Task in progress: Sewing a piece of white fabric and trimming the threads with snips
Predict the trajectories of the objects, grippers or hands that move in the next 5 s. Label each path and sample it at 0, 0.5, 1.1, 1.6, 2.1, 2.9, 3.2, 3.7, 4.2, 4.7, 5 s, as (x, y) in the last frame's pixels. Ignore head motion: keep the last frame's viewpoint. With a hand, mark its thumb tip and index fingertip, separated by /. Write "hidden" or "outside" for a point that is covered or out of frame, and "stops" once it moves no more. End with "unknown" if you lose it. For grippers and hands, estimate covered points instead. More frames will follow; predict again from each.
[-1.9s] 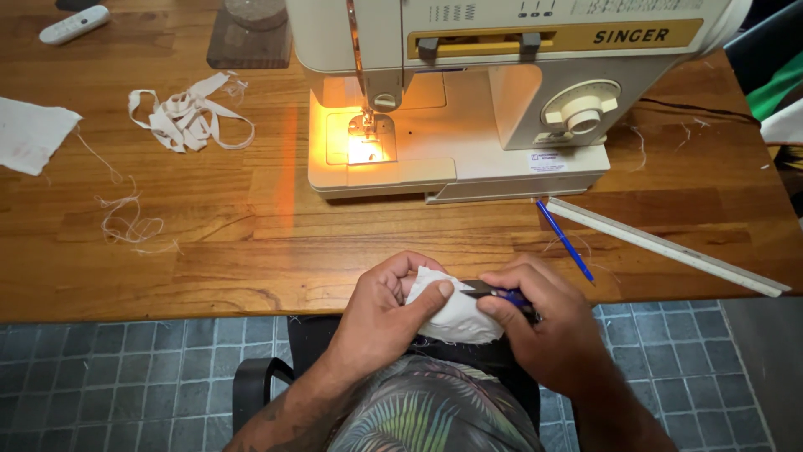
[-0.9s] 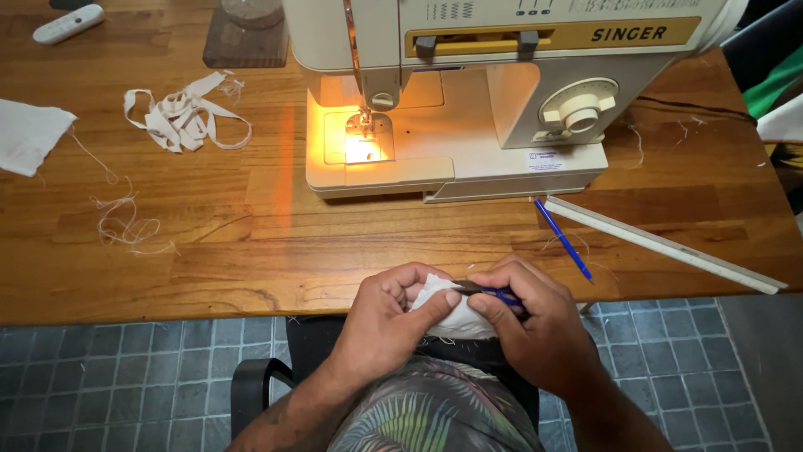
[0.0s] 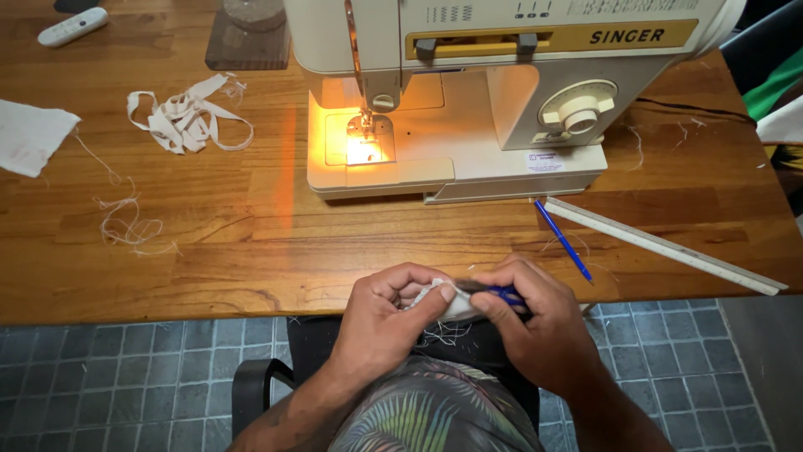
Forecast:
blue thread snips: (492, 293) (494, 296) (490, 294) (491, 294) (490, 292) (490, 293) (487, 295) (500, 277) (511, 283) (510, 280) (511, 239)
left hand: (451, 291)/(451, 290) (448, 286)/(448, 287) (454, 294)/(451, 294) (456, 296)/(454, 299) (452, 293)/(450, 289) (453, 293)/(453, 293) (454, 299)/(451, 296) (452, 292)/(452, 291) (441, 284)/(453, 285) (444, 287)/(449, 285) (425, 276)/(435, 276)
right hand: (478, 297)/(479, 284) (480, 300)/(481, 284) (474, 298)/(475, 284) (476, 297)/(477, 287) (477, 298)/(477, 282) (474, 296)/(476, 286) (468, 299)/(472, 284) (484, 280)/(482, 264) (472, 283)/(481, 297) (475, 280)/(483, 296) (510, 247)/(508, 220)

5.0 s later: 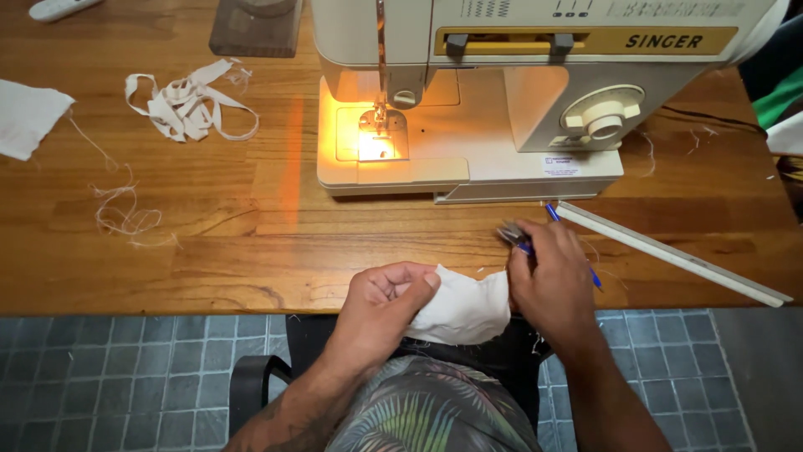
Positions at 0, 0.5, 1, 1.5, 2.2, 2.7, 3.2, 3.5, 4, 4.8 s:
white fabric piece: (460, 308) (455, 309) (437, 306) (426, 302) (413, 288) (360, 247) (355, 239) (352, 239) (356, 241) (346, 229)
left hand: (435, 277)/(445, 277) (445, 286)/(452, 285) (426, 273)/(435, 271) (407, 257)/(412, 269) (382, 267)/(382, 275) (372, 154)/(370, 126) (369, 148)/(347, 126) (383, 150)/(359, 129) (395, 166)/(364, 104) (380, 189)/(366, 141)
right hand: (520, 250)/(518, 223) (456, 287)/(455, 274) (446, 276)/(451, 285) (438, 266)/(442, 275) (435, 221)/(436, 222) (404, 146)/(420, 143) (404, 148)/(421, 139) (404, 148)/(419, 140) (404, 149)/(420, 132) (383, 155)/(386, 139)

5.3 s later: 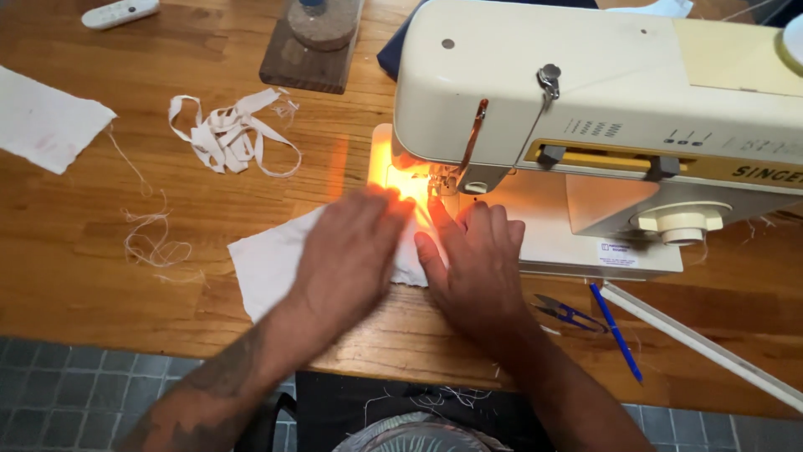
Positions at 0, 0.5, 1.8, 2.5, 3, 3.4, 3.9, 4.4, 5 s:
white fabric piece: (333, 257) (331, 253) (325, 240) (330, 238) (327, 235) (326, 242) (323, 241) (326, 235) (331, 235)
left hand: (396, 238)/(410, 208) (403, 244)/(410, 208) (406, 251)/(427, 201) (408, 254)/(429, 202) (409, 253)/(427, 204) (407, 256)/(420, 211) (409, 255)/(421, 208) (410, 245)/(422, 200) (399, 252)/(435, 217)
right hand: (418, 239)/(429, 203) (428, 245)/(432, 212) (506, 219)/(511, 221) (494, 207)/(500, 207) (444, 231)/(442, 221) (425, 250)/(436, 219) (422, 247)/(437, 209) (427, 245)/(436, 216) (520, 256)/(514, 247)

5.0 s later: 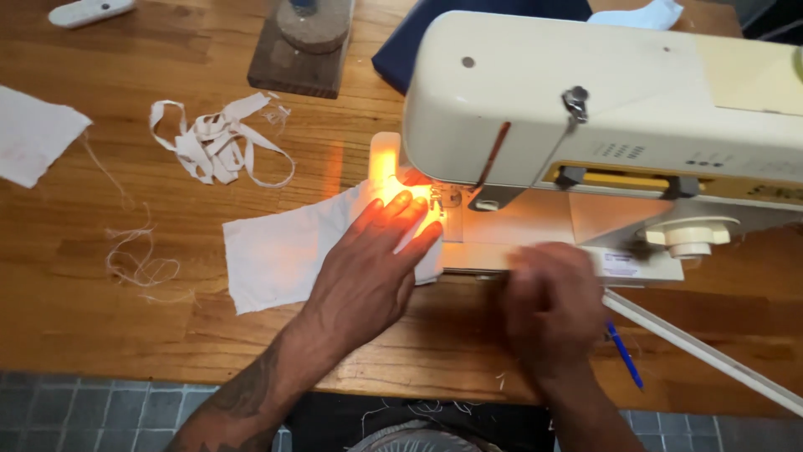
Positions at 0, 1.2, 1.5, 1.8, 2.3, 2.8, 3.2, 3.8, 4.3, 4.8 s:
left hand: (400, 264)/(437, 227) (403, 264)/(435, 239) (406, 263)/(435, 240) (402, 269)/(433, 245) (405, 281)/(434, 256) (460, 306)/(429, 224) (460, 305)/(431, 220) (464, 298)/(434, 220) (457, 300)/(439, 223) (427, 248)/(421, 203)
right hand: (527, 267)/(519, 256) (695, 242)/(710, 242) (696, 245)/(718, 233) (695, 246)/(719, 227) (695, 249)/(720, 235) (693, 248)/(726, 229) (696, 247)/(732, 230) (693, 259)/(732, 226) (478, 277)/(487, 276) (423, 257)/(437, 220)

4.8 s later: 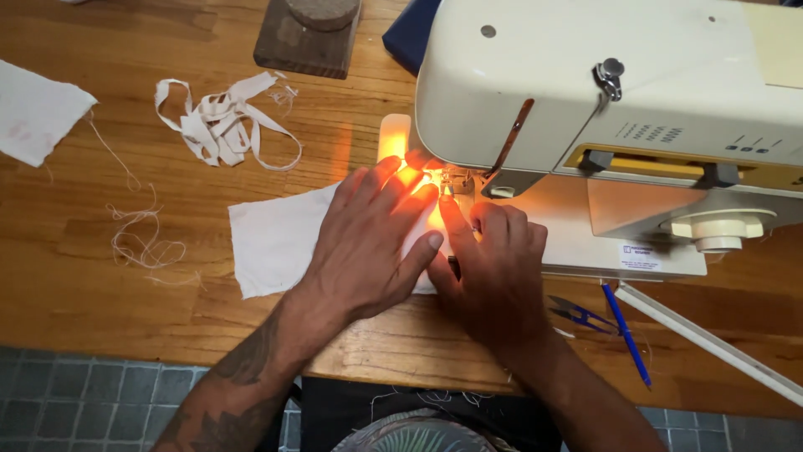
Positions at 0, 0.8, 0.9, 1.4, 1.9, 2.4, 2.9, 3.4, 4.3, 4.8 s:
left hand: (438, 238)/(433, 191) (427, 229)/(432, 184) (428, 230)/(433, 185) (424, 229)/(432, 173) (425, 223)/(429, 173) (443, 267)/(445, 223) (421, 260)/(446, 226) (411, 260)/(444, 231) (413, 274)/(440, 247) (405, 285)/(437, 259)
right hand: (433, 247)/(448, 208) (429, 252)/(447, 212) (428, 251)/(449, 213) (432, 248)/(446, 213) (435, 251)/(449, 215) (738, 254)/(788, 207) (733, 225)/(742, 226) (723, 230)/(763, 220) (725, 230)/(780, 224) (722, 268)/(783, 238)

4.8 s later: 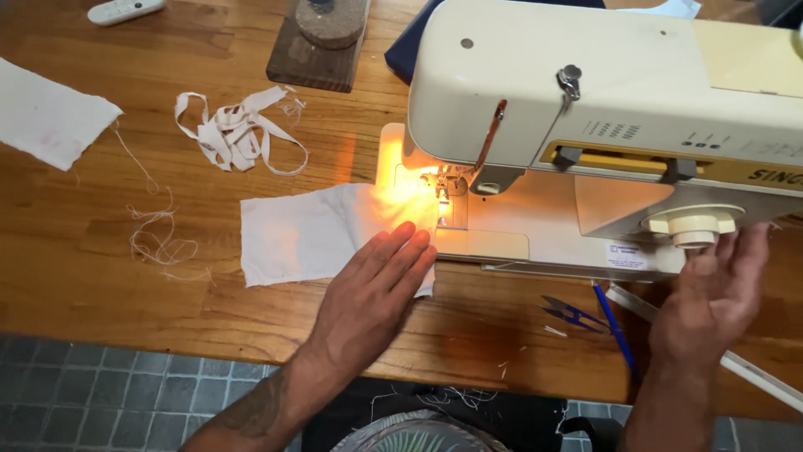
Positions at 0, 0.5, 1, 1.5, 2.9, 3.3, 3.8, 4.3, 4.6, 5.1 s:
white fabric piece: (341, 235) (362, 237) (362, 237) (344, 250) (335, 246) (330, 245) (328, 246) (318, 261) (319, 310) (345, 370)
blue thread snips: (575, 315) (575, 315) (575, 315) (577, 312) (424, 214) (413, 204) (425, 211) (441, 268) (451, 285) (560, 279)
blue pen: (617, 331) (617, 331) (617, 331) (602, 318) (623, 329) stops
left hand: (403, 277)/(433, 251) (364, 70)/(419, 96) (398, 60)/(438, 26) (408, 203)/(383, 202) (389, 204)/(417, 174) (389, 203)/(416, 160) (389, 208)/(418, 149) (394, 275)/(419, 206) (403, 312)/(416, 212) (427, 352)/(440, 282)
right hand: (704, 261)/(760, 231) (676, 325)/(709, 301) (636, 341)/(654, 318) (588, 308)/(596, 292) (423, 222)/(433, 202) (409, 218)/(430, 215) (420, 221)/(444, 225) (396, 284)/(408, 256) (410, 296)/(419, 307) (520, 277)/(516, 281)

